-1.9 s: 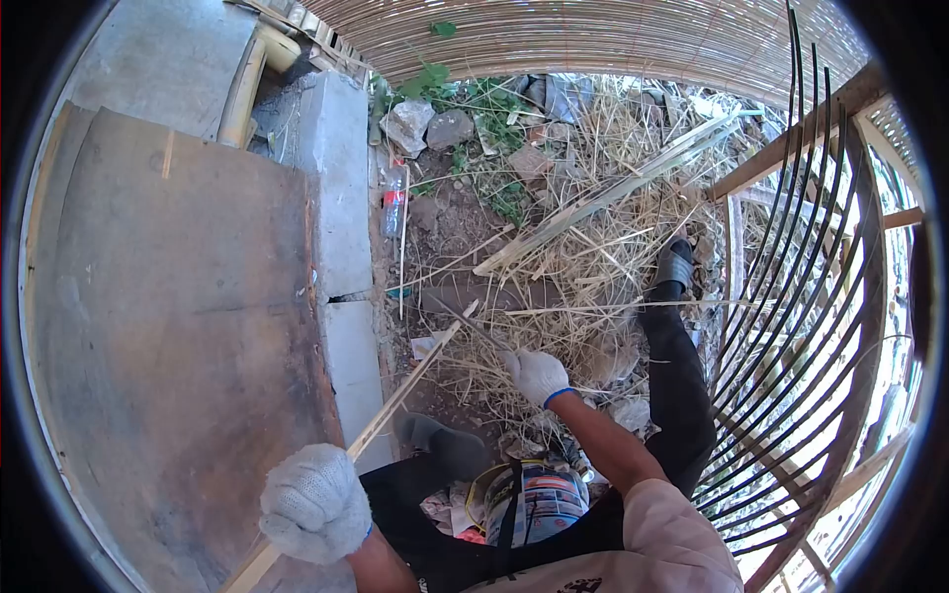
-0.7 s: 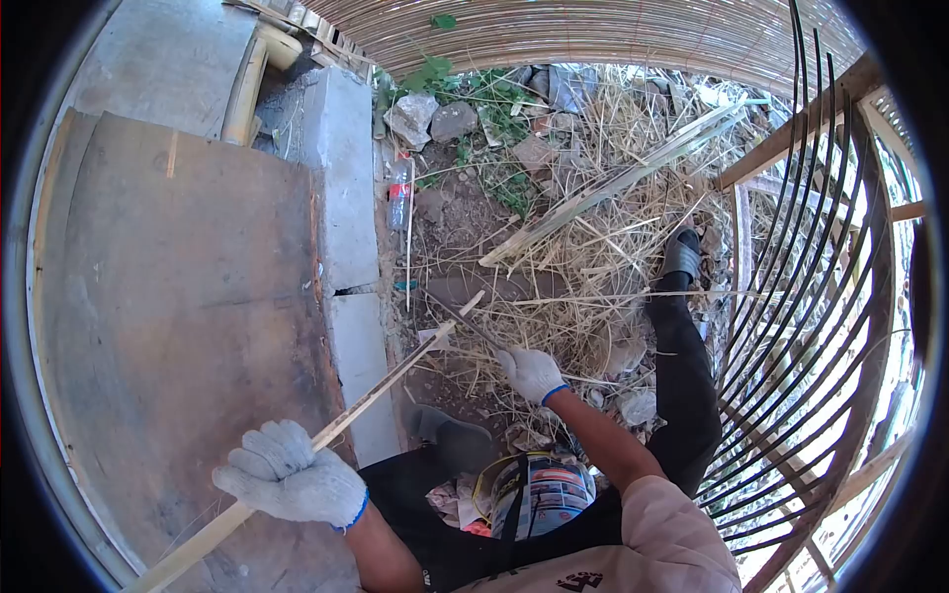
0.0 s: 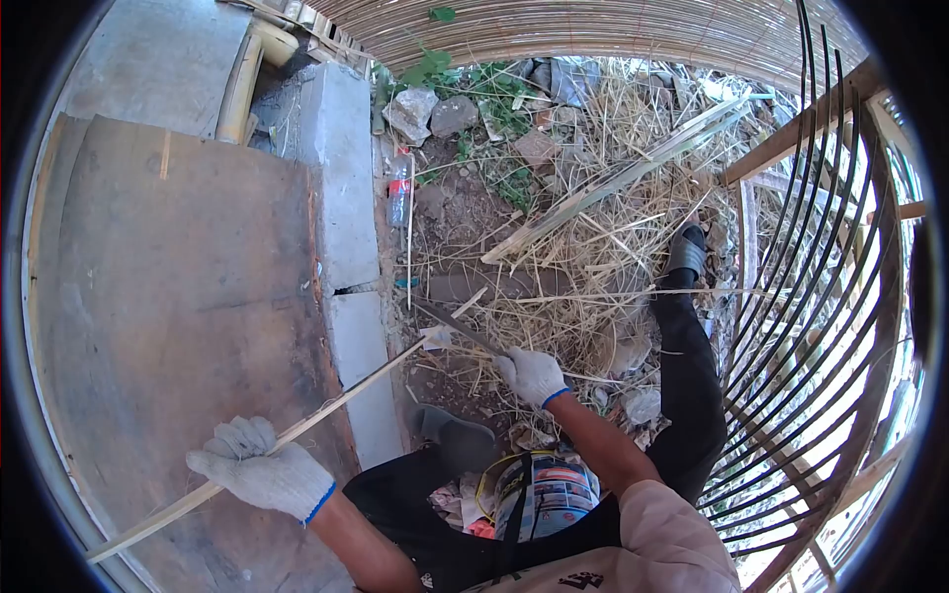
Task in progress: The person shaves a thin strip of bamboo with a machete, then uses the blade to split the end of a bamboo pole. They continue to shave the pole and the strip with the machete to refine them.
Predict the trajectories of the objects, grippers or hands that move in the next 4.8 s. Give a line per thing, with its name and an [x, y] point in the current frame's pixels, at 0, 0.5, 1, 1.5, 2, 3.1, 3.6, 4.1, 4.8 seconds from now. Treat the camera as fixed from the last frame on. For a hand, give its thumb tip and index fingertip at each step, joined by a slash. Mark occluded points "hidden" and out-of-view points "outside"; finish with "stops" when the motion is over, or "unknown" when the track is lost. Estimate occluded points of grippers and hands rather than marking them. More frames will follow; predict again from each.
thin bamboo strip: [329, 408] [328, 406] [326, 414] [349, 405] [347, 413] outside [432, 580] outside outside
machete: [467, 332] [492, 318] [512, 317] [484, 318] [474, 326] [522, 375] [488, 490] outside hidden
left hand: [186, 451]/[241, 466] [186, 449]/[241, 466] [186, 450]/[241, 469] [206, 462]/[263, 486] [206, 465]/[267, 486] outside outside outside outside
right hand: [507, 349]/[518, 357] [516, 342]/[529, 352] [529, 339]/[541, 349] [514, 335]/[526, 346] [510, 351]/[522, 364] [506, 412]/[510, 421] [445, 511]/[458, 518] outside outside

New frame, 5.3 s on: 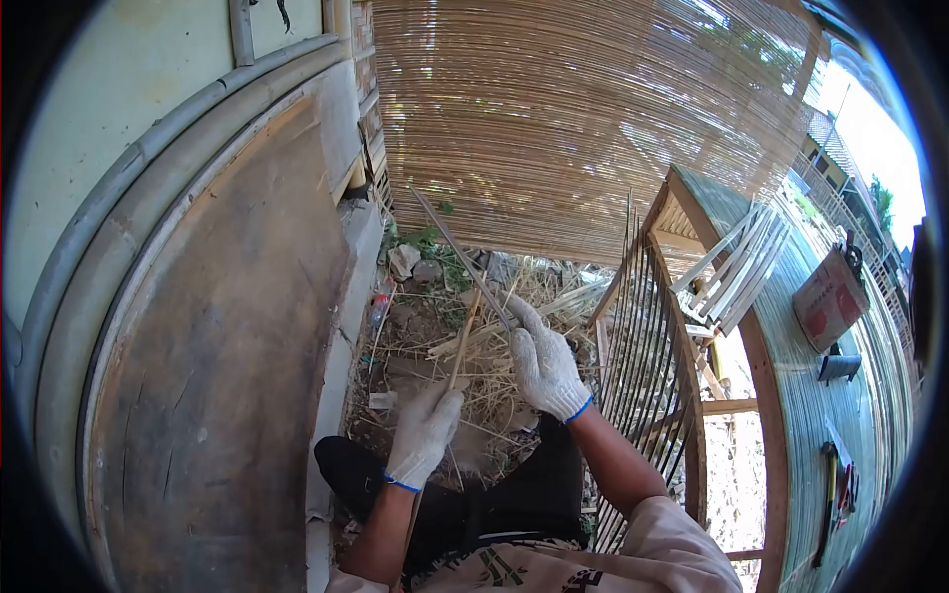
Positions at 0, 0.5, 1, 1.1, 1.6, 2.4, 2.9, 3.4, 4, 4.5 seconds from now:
thin bamboo strip: [452, 380] [443, 399] [447, 434] [441, 425] [441, 430] [441, 440] [412, 417] [236, 327] [340, 344] [356, 369]
machete: [474, 276] [400, 335] [487, 256] [445, 311] [400, 376] [400, 407] [486, 321] [539, 353] [517, 374] [470, 375]
left hand: [458, 395]/[467, 386] [450, 420]/[461, 409] [444, 463]/[459, 459] [438, 450]/[457, 447] [440, 447]/[461, 446] [440, 447]/[463, 459] [406, 445]/[425, 454] [251, 343]/[270, 330] [330, 335]/[338, 326] [296, 322]/[289, 296]
right hand: [512, 338]/[514, 296] [467, 371]/[455, 330] [521, 317]/[527, 280] [499, 360]/[497, 316] [463, 405]/[452, 363] [463, 434]/[449, 397] [516, 365]/[507, 355] [542, 396]/[530, 388] [526, 414]/[512, 416] [486, 428]/[475, 432]

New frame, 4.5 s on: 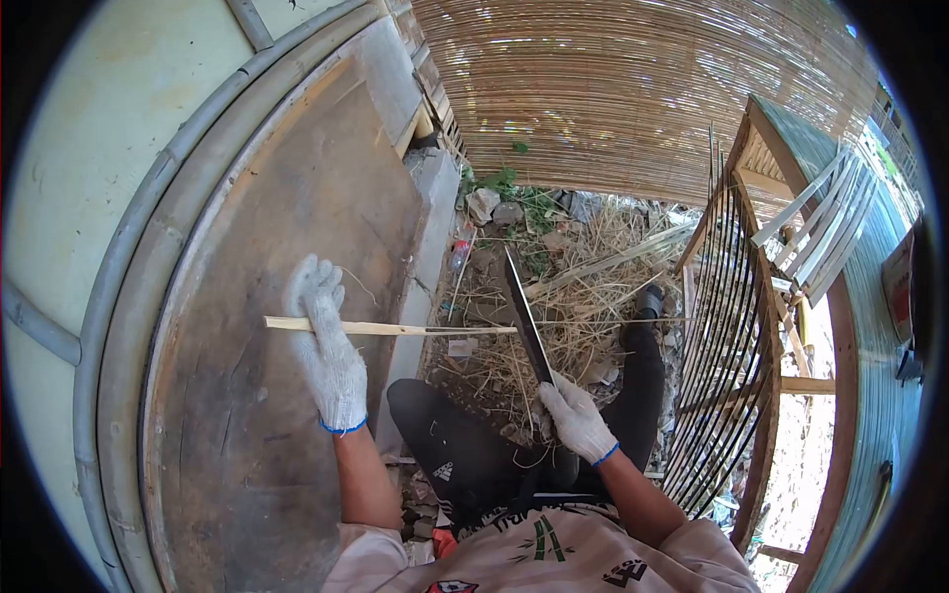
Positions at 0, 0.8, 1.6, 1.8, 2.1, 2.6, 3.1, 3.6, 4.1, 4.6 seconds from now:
thin bamboo strip: [389, 329] [428, 369] [442, 378] [446, 367] [441, 365] [438, 374] [411, 370] stops
machete: [529, 329] [347, 360] [419, 357] [354, 365] [351, 372] [486, 367] [415, 358] [400, 352] [317, 367] [358, 353]
left hand: [320, 288]/[320, 261] [275, 434]/[334, 439] [304, 476]/[367, 476] [293, 471]/[357, 469] [291, 478]/[357, 470] [310, 485]/[370, 476] [231, 455]/[295, 460] [225, 443]/[281, 447] [242, 477]/[296, 469] [238, 468]/[303, 474]
right hand: [542, 389]/[532, 391] [424, 440]/[404, 398] [466, 412]/[457, 383] [439, 437]/[420, 396] [430, 442]/[415, 397] [500, 394]/[498, 380] [459, 409]/[451, 379] [452, 420]/[443, 388] [401, 450]/[388, 390] [423, 425]/[413, 376]

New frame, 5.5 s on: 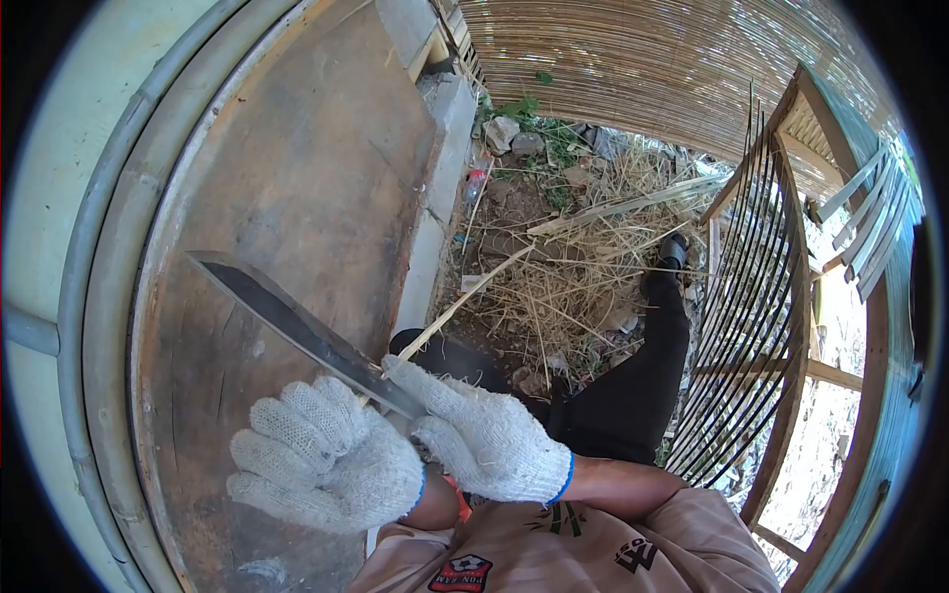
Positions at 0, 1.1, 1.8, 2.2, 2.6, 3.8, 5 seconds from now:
thin bamboo strip: [433, 329] [437, 332] [434, 319] [435, 334] [446, 336] [439, 308] [458, 268]
machete: [308, 337] [336, 330] [368, 302] [453, 288] [475, 295] [458, 259] [546, 272]
left hand: [225, 470]/[297, 473] [233, 481]/[313, 483] [222, 461]/[289, 461] [233, 464]/[280, 467] [223, 469]/[297, 477] [235, 490]/[209, 436] [191, 403]/[257, 435]
right hand: [417, 434]/[398, 359] [437, 424]/[419, 356] [446, 382]/[434, 326] [491, 350]/[491, 315] [516, 356]/[512, 329] [490, 305]/[489, 285] [559, 288]/[564, 287]

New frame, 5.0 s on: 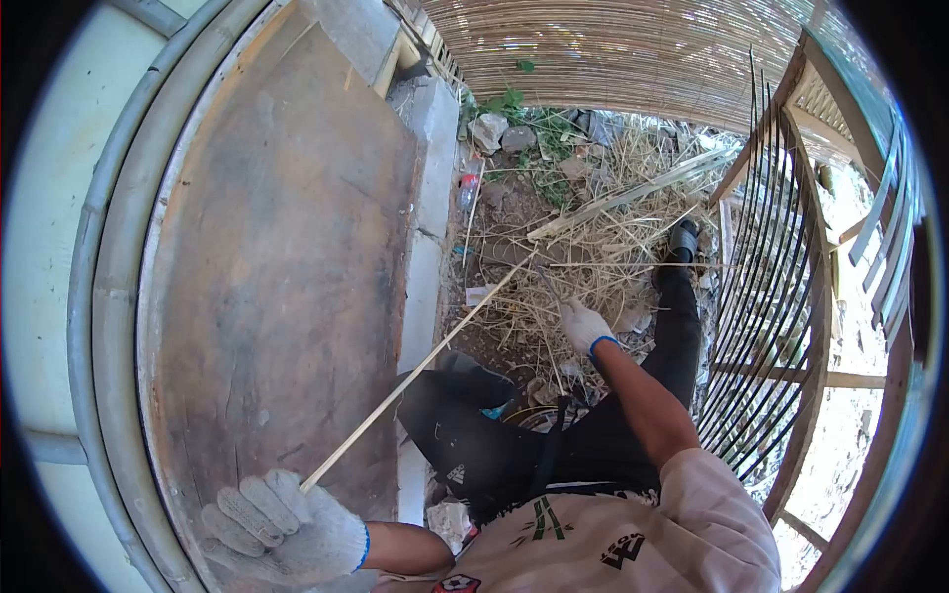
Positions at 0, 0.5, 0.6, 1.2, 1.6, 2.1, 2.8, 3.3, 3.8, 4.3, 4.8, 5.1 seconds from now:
thin bamboo strip: [423, 365] [399, 417] [401, 416] [390, 399] [421, 369] [408, 364] [419, 342] [418, 339] [430, 328] [434, 317] [423, 316] [427, 327]
machete: [547, 289] [297, 411] [283, 413] [357, 345] [380, 326] [422, 300] [380, 306] [400, 301] [478, 285] [476, 286] [469, 288] [530, 293]
left hand: [206, 541]/[263, 553] [207, 546]/[273, 549] [207, 546]/[274, 550] [211, 523]/[225, 502] [202, 519]/[268, 537] [211, 517]/[165, 477] [148, 525]/[227, 533] [141, 483]/[216, 526] [137, 467]/[207, 511] [133, 489]/[210, 504] [135, 452]/[198, 494] [129, 448]/[188, 481]
right hand: [562, 307]/[569, 302] [399, 478]/[375, 420] [391, 485]/[367, 425] [429, 409]/[421, 361] [451, 393]/[445, 343] [466, 358]/[464, 320] [451, 370]/[442, 323] [460, 358]/[454, 315] [511, 324]/[506, 301] [515, 323]/[509, 303] [509, 323]/[500, 302] [557, 326]/[554, 314]

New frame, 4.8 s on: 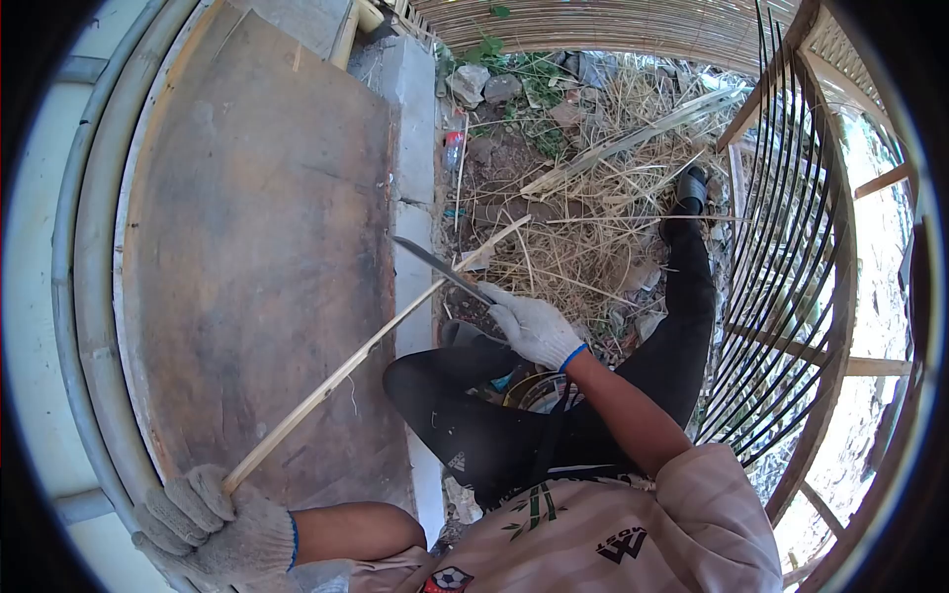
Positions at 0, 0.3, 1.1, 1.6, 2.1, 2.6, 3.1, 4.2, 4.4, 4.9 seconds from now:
thin bamboo strip: [380, 335] [379, 355] [335, 409] [343, 411] [340, 398] [342, 375] [344, 373] [342, 465] [345, 450] [347, 423]
machete: [448, 273] [522, 263] [238, 446] [273, 386] [385, 299] [402, 286] [458, 269] [220, 443] [219, 441] [323, 332]
left hand: [137, 528]/[194, 550] [132, 524]/[185, 539] [189, 529]/[158, 477] [191, 565]/[168, 511] [164, 549]/[201, 541] [149, 530]/[193, 527] [141, 520]/[184, 519] [172, 566]/[213, 548] [176, 564]/[213, 547] [157, 552]/[206, 546]
right hand: [496, 309]/[486, 283] [554, 299]/[551, 284] [355, 503]/[323, 439] [376, 459]/[350, 396] [433, 356]/[427, 317] [445, 338]/[442, 303] [491, 308]/[491, 278] [358, 513]/[319, 445] [355, 509]/[317, 440] [407, 407]/[395, 347]

